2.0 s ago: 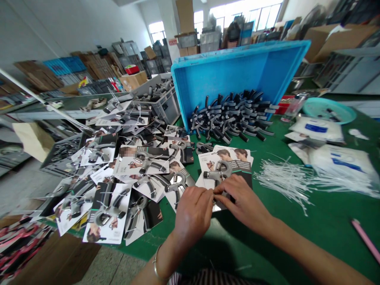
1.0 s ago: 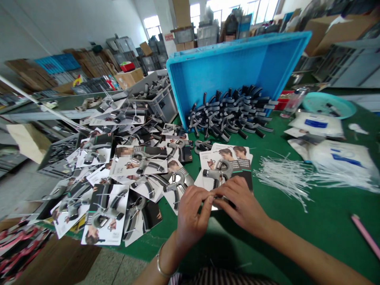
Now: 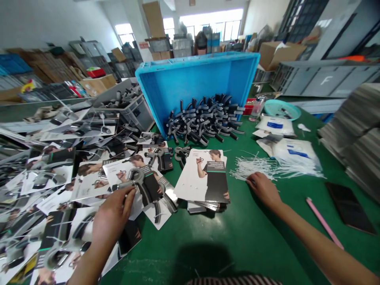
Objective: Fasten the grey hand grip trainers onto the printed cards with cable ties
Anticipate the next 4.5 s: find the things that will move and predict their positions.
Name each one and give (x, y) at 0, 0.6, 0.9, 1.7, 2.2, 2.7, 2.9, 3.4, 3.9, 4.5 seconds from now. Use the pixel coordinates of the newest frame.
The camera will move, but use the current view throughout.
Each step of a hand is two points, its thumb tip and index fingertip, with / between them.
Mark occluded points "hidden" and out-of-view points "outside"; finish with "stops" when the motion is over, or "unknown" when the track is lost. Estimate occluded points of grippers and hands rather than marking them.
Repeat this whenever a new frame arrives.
printed card: (203, 176) (200, 176) (197, 177) (195, 184) (181, 187) (184, 214) (184, 215) (196, 190) (191, 202) (195, 201)
white cable tie: hidden hidden (244, 181) (240, 185) (202, 175) (193, 185) (191, 184) (204, 170) (187, 198) (198, 182)
left hand: (138, 194)/(137, 190) (186, 174)/(187, 171) (183, 176)/(183, 171) (181, 185)/(182, 183) (166, 194)/(165, 193) (170, 222)/(169, 221) (170, 224)/(170, 225) (186, 195)/(185, 195) (180, 214)/(185, 201) (191, 195)/(197, 198)
right hand: (249, 181)/(248, 182) (257, 173)/(258, 178) (245, 178)/(245, 182) (236, 178)/(236, 180) (203, 172)/(205, 175) (194, 180)/(195, 182) (194, 182)/(197, 183) (203, 172)/(204, 161) (190, 202)/(191, 206) (192, 190)/(194, 190)

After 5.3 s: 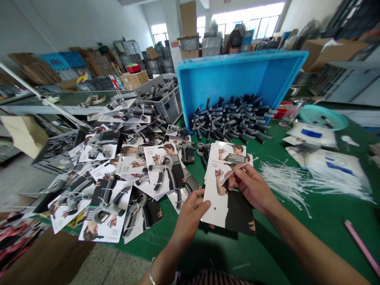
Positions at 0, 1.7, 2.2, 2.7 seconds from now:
printed card: (228, 196) (208, 189) stops
white cable tie: (233, 170) (217, 176) (228, 176) (225, 187)
right hand: (236, 169)/(236, 171) (211, 178)/(207, 179) (220, 174)/(216, 171) (217, 180)/(211, 180)

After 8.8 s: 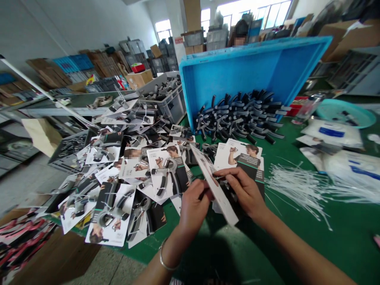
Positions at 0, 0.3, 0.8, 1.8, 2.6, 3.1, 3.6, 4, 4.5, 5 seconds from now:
printed card: (214, 184) (231, 177) (227, 176) (217, 181) (205, 203) (222, 193) (237, 185) (230, 185) (233, 183) (236, 182)
white cable tie: (211, 177) hidden hidden hidden (200, 197) hidden hidden hidden hidden hidden
left hand: (211, 191)/(216, 187) (222, 181)/(224, 180) (218, 180)/(223, 178) (207, 179)/(213, 179) (196, 199)/(196, 197) unknown
right hand: (228, 177)/(220, 175) (233, 173)/(229, 171) unknown

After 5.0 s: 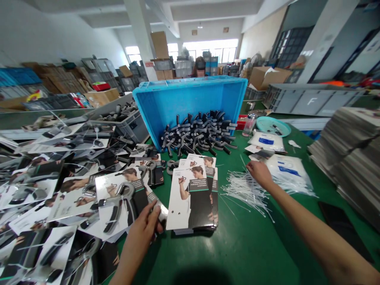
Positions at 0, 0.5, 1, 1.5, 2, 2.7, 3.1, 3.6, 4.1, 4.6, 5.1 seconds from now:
printed card: (191, 198) (191, 198) (191, 198) (191, 198) (179, 194) (178, 207) (178, 208) (178, 208) (178, 207) (176, 207) (175, 196)
white cable tie: hidden hidden hidden hidden (236, 183) (165, 180) (159, 191) (158, 197) (158, 199) (150, 203) (154, 215)
left hand: (161, 208)/(158, 203) (160, 226)/(160, 215) (191, 248)/(197, 235) (171, 238)/(171, 229) (152, 209)/(155, 211) (145, 204)/(152, 204) (159, 206)/(155, 204) (156, 216)/(160, 212) (162, 208)/(162, 204) (143, 204)/(147, 198) (148, 205)/(151, 201)
right hand: (245, 169)/(247, 167) (242, 171)/(244, 170) (227, 208)/(228, 209) (230, 205)/(230, 207) (234, 186)/(235, 187) (160, 184)/(161, 187) (157, 195)/(156, 197) (159, 193)/(160, 194) (162, 195)/(157, 200) (157, 204)/(157, 206) (219, 168)/(217, 164)

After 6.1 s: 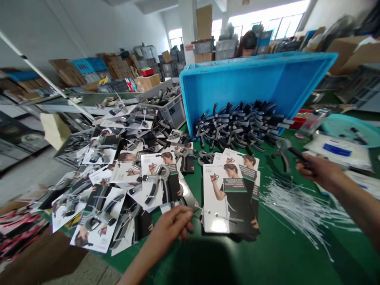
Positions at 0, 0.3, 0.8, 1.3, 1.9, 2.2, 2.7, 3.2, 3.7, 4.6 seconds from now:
grey hand grip trainer: (286, 152) (263, 169) (227, 199) (224, 198) (227, 198) (226, 199) (228, 200) (227, 199) (227, 199) (227, 194)
left hand: (193, 212)/(194, 215) (198, 188)/(200, 174) (209, 199)/(213, 192) (212, 176)/(215, 170) (204, 173)/(201, 168) (208, 175)/(212, 169) (225, 182)/(225, 184) (226, 192)/(230, 188) (227, 191)/(231, 190) (233, 202)/(233, 203)
right hand: (300, 152)/(295, 163) (301, 187)/(288, 200) (250, 205)/(247, 228) (254, 203)/(253, 203) (243, 207)/(240, 202) (243, 213)/(240, 202) (231, 199)/(232, 203) (232, 198)/(232, 202) (230, 199)/(230, 203) (234, 192)/(230, 188)

